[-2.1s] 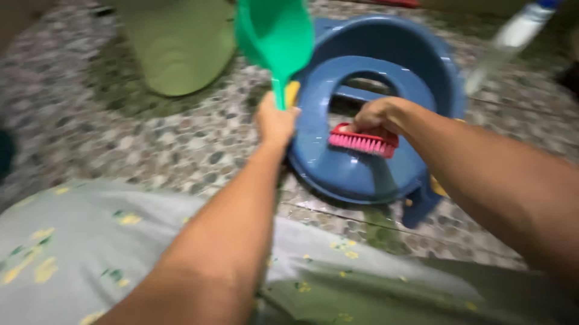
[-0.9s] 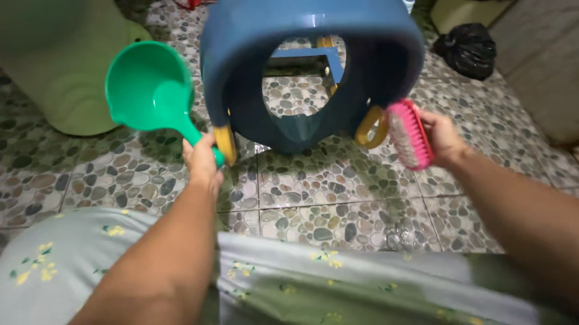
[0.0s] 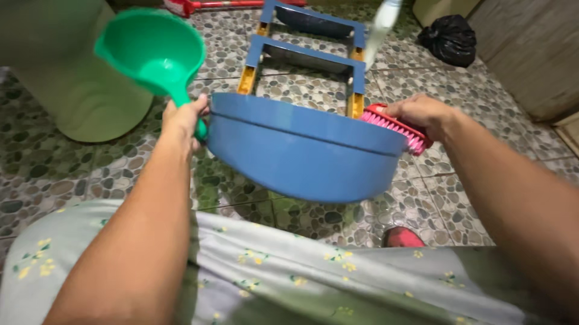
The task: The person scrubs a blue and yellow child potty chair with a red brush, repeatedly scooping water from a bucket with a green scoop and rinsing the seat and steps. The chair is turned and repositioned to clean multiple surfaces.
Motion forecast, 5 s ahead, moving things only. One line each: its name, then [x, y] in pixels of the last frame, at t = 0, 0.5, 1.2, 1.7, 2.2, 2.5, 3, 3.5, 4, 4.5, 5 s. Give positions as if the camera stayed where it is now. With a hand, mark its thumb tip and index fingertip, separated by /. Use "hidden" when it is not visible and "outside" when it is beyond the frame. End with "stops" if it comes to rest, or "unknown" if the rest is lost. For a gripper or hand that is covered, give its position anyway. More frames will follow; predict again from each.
blue and yellow potty chair: [303, 113] [299, 108] [260, 94] [231, 104] [201, 119] [60, 174] [37, 150] [82, 162] [187, 143] [226, 118] [226, 118]
red scrub brush: [396, 128] [396, 131] [325, 111] [278, 120] [121, 112] hidden hidden hidden outside [268, 119] [337, 145]
green water scoop: [156, 56] [160, 63] [197, 13] [47, 40] outside outside outside outside outside outside [222, 29]
left hand: [204, 98]/[197, 102] [190, 85]/[186, 96] [184, 57]/[153, 56] outside outside outside outside outside unknown
right hand: [386, 109]/[381, 118] [392, 114]/[371, 130] [301, 107]/[291, 125] [233, 112]/[247, 125] [182, 65]/[200, 71] [11, 66]/[15, 44] [6, 121]/[22, 109] [77, 25]/[77, 37] [171, 14]/[148, 11] [273, 80]/[265, 91] [284, 85]/[277, 104]

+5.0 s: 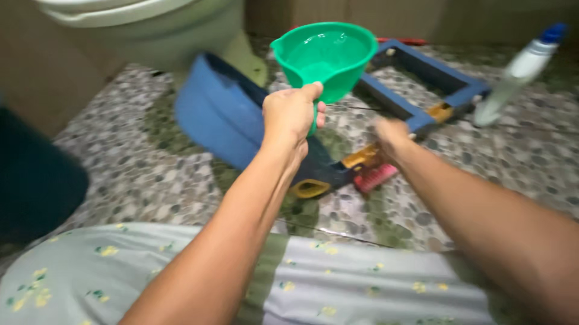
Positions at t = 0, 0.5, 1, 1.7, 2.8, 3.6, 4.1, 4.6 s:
red scrub brush: [376, 177] [376, 177] [376, 177] [376, 177] [376, 177] [376, 177] [376, 177] [400, 197]
green water scoop: [323, 63] [335, 65] [333, 38] [371, 67] [329, 51] [344, 62] [339, 84] [335, 62]
left hand: [319, 86]/[320, 97] [297, 107]/[296, 109] [266, 106]/[266, 110] [271, 118]/[268, 120] [248, 81]/[253, 79] [341, 95]/[341, 100] [305, 118]/[304, 110] [309, 103]/[303, 90]
right hand: [375, 116]/[365, 132] [334, 91]/[331, 101] [356, 61]/[352, 72] [379, 77]/[376, 85] [330, 72]/[329, 75] [369, 110]/[359, 119] [396, 170]/[397, 170] [401, 186]/[429, 188]

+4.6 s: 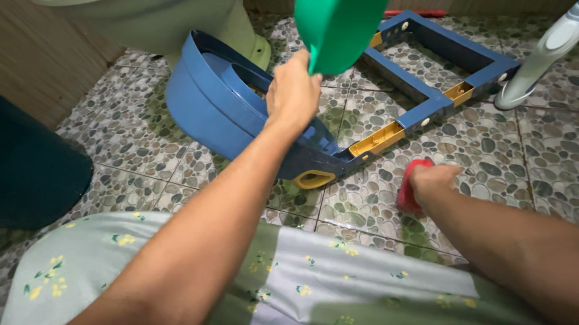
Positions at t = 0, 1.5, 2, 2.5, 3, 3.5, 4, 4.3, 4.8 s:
blue and yellow potty chair: [312, 126] [289, 118] [268, 120] [240, 151] [193, 174] [185, 170] [281, 103] [309, 84] [321, 72]
red scrub brush: [414, 186] [225, 123] [216, 134] [202, 102] [158, 115] [204, 122] [277, 111] [354, 99] [367, 107]
green water scoop: [337, 29] outside outside outside outside outside outside hidden hidden
left hand: [314, 79]/[307, 65] [98, 84]/[96, 90] [196, 58]/[187, 77] [131, 110]/[135, 126] [117, 123]/[112, 129] [111, 111]/[120, 122] [180, 45]/[185, 60] [226, 3]/[217, 10] [288, 43]/[265, 18]
right hand: [416, 165]/[447, 167] [321, 107]/[326, 99] [316, 126]/[308, 124] [261, 101]/[253, 85] [209, 124]/[206, 121] [234, 112]/[247, 119] [317, 103]/[317, 109] [396, 85]/[397, 91] [410, 112]/[406, 114]

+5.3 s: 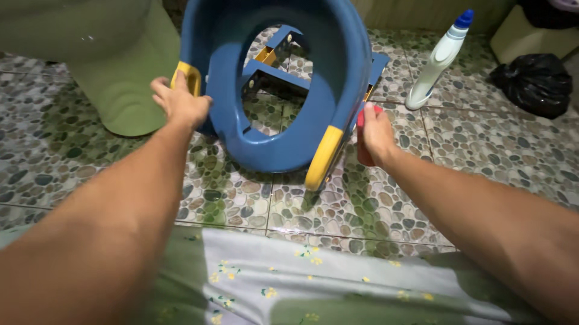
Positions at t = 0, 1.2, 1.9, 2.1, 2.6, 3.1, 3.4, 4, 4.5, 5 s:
blue and yellow potty chair: [280, 90] [292, 92] [297, 45] [306, 26] [299, 20] [305, 6] [305, 3] [297, 63] [262, 100] [241, 107]
red scrub brush: [366, 137] [374, 148] [422, 86] [406, 86] [432, 12] [455, 44] outside outside [301, 100] [274, 94]
left hand: [212, 101]/[177, 72] [221, 97]/[211, 90] outside outside [178, 46]/[177, 30] [173, 30]/[176, 9] [206, 17]/outside [197, 15]/outside [173, 57]/[134, 43] [141, 58]/[90, 49]
right hand: [371, 106]/[365, 118] [352, 128]/[358, 131] [420, 59]/[413, 60] [397, 76]/[408, 56] [387, 23]/[407, 17] outside outside outside [283, 81]/[292, 75] [268, 96]/[276, 79]

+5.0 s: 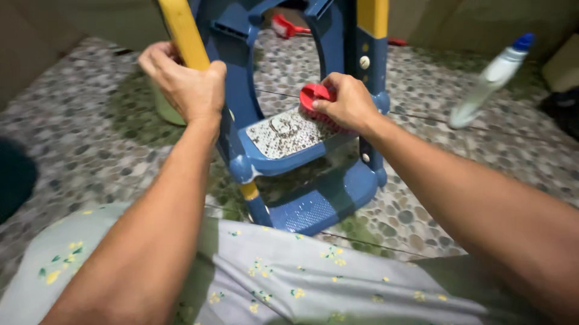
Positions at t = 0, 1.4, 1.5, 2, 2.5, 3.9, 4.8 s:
blue and yellow potty chair: [289, 113] [239, 100] [237, 99] [237, 109] [229, 109] [237, 102] [242, 106]
red scrub brush: [321, 105] [296, 16] [310, 47] [308, 61] [289, 66] [268, 119] [196, 171]
left hand: [212, 61]/[173, 49] [149, 65]/[96, 58] [153, 67]/[104, 64] [149, 67]/[102, 67] [147, 71]/[98, 69] [148, 54]/[102, 71] [151, 62]/[121, 77]
right hand: [316, 106]/[326, 90] [306, 38]/[304, 23] [296, 53]/[292, 40] [293, 71]/[295, 58] [295, 73]/[299, 63] [255, 113]/[266, 106] [180, 171]/[187, 152]

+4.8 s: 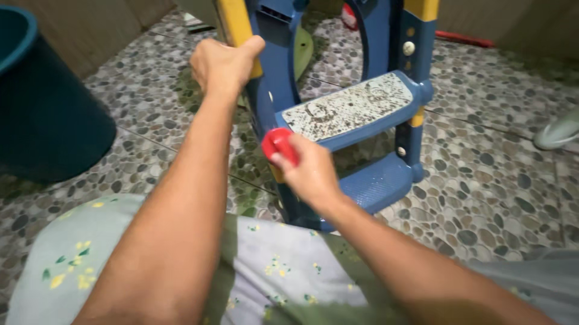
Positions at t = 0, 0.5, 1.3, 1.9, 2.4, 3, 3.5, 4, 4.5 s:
blue and yellow potty chair: [335, 95] [337, 89] [335, 95] [333, 102] [340, 101] [332, 91] [341, 93] [346, 97] [350, 102]
red scrub brush: [283, 152] [298, 120] [285, 132] [335, 134] [410, 111] [372, 123] [399, 96] [285, 108] [301, 114]
left hand: [263, 42]/[233, 54] [270, 49]/[249, 60] [266, 63]/[246, 72] [255, 63]/[237, 64] [262, 65]/[238, 63] [262, 78]/[238, 86] [273, 106]/[257, 117] [302, 150]/[278, 134] [282, 151]/[271, 132]
right hand: [269, 149]/[278, 132] [286, 92]/[291, 108] [292, 138]/[292, 129] [324, 144]/[320, 128] [406, 102]/[412, 100] [389, 122]/[401, 114] [402, 94]/[413, 92] [283, 107]/[289, 98] [293, 113]/[299, 96]

